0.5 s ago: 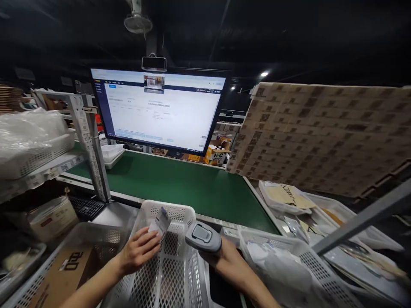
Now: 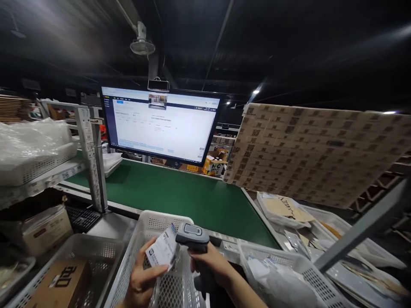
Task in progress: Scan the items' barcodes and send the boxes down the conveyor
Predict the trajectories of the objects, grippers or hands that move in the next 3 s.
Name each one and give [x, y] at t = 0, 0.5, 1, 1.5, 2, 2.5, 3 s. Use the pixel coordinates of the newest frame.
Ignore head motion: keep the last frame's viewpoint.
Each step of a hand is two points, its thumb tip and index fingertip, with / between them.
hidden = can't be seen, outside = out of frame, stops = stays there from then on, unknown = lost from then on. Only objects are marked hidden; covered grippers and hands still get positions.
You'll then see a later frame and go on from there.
gray handheld barcode scanner: [192, 236] [192, 245] [173, 267] [190, 289] [194, 275] [176, 257] [188, 275]
white barcode label slip: [162, 250] [169, 263] [146, 256] [151, 247] [155, 240] [159, 234] hidden
left hand: [152, 272]/[162, 263] [158, 281]/[159, 245] [144, 243]/[141, 249] unknown
right hand: [187, 254]/[188, 243] [191, 268]/[187, 256] [188, 291]/[178, 269] outside/[195, 291] [213, 303]/[201, 286] [191, 277]/[186, 260] [197, 299]/[192, 286]

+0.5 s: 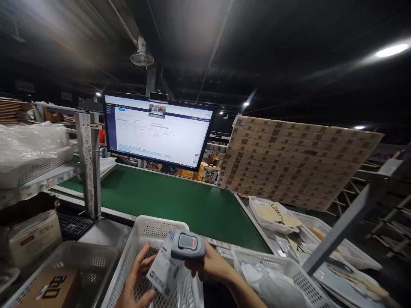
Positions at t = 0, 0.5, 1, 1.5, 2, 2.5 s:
gray handheld barcode scanner: [188, 246] [169, 270] [185, 292] [189, 277] [172, 259] [184, 278]
white barcode label slip: [165, 265] [142, 260] [147, 251] [151, 244] [155, 238] hidden
left hand: [154, 282]/[156, 248] [141, 245]/[137, 253] unknown
right hand: [187, 268]/[183, 257] [183, 293]/[174, 273] outside/[190, 293] [208, 304]/[196, 288] [186, 279]/[182, 262] [192, 301]/[188, 289]

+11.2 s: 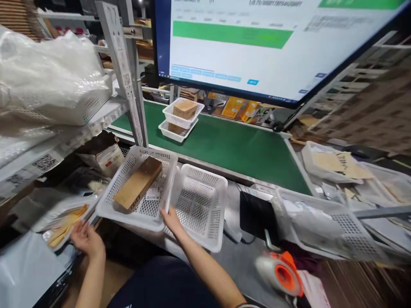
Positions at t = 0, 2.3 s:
left hand: [98, 218]/[91, 216] [180, 196]/[180, 183]

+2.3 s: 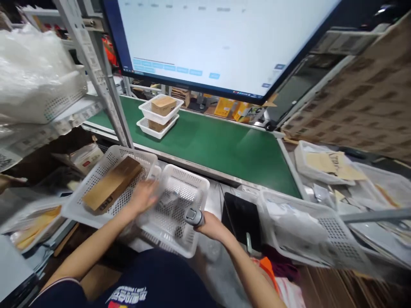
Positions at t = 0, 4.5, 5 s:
gray handheld barcode scanner: hidden [212, 180] [210, 188]
left hand: [154, 196]/[155, 183] [169, 185]/[178, 187] [170, 190]/[179, 192]

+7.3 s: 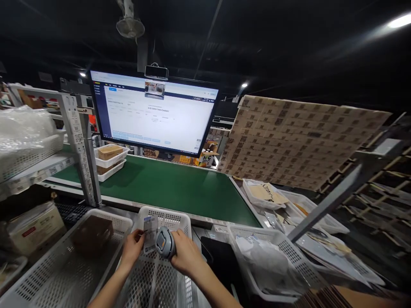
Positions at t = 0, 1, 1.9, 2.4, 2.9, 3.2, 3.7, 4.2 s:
gray handheld barcode scanner: [164, 243] [164, 241] [166, 239] [174, 225] [167, 241] [165, 243] [171, 248] [166, 239]
white barcode label slip: [150, 234] [150, 236] [151, 236] [152, 233] [152, 231] [151, 233] [151, 226] [150, 218]
right hand: [175, 257]/[170, 242] [172, 254]/[168, 240] [173, 253]/[170, 239] [183, 230]/[179, 222] [173, 240]/[169, 240] [174, 243]/[171, 241] [177, 255]/[175, 245] [174, 249]/[170, 236]

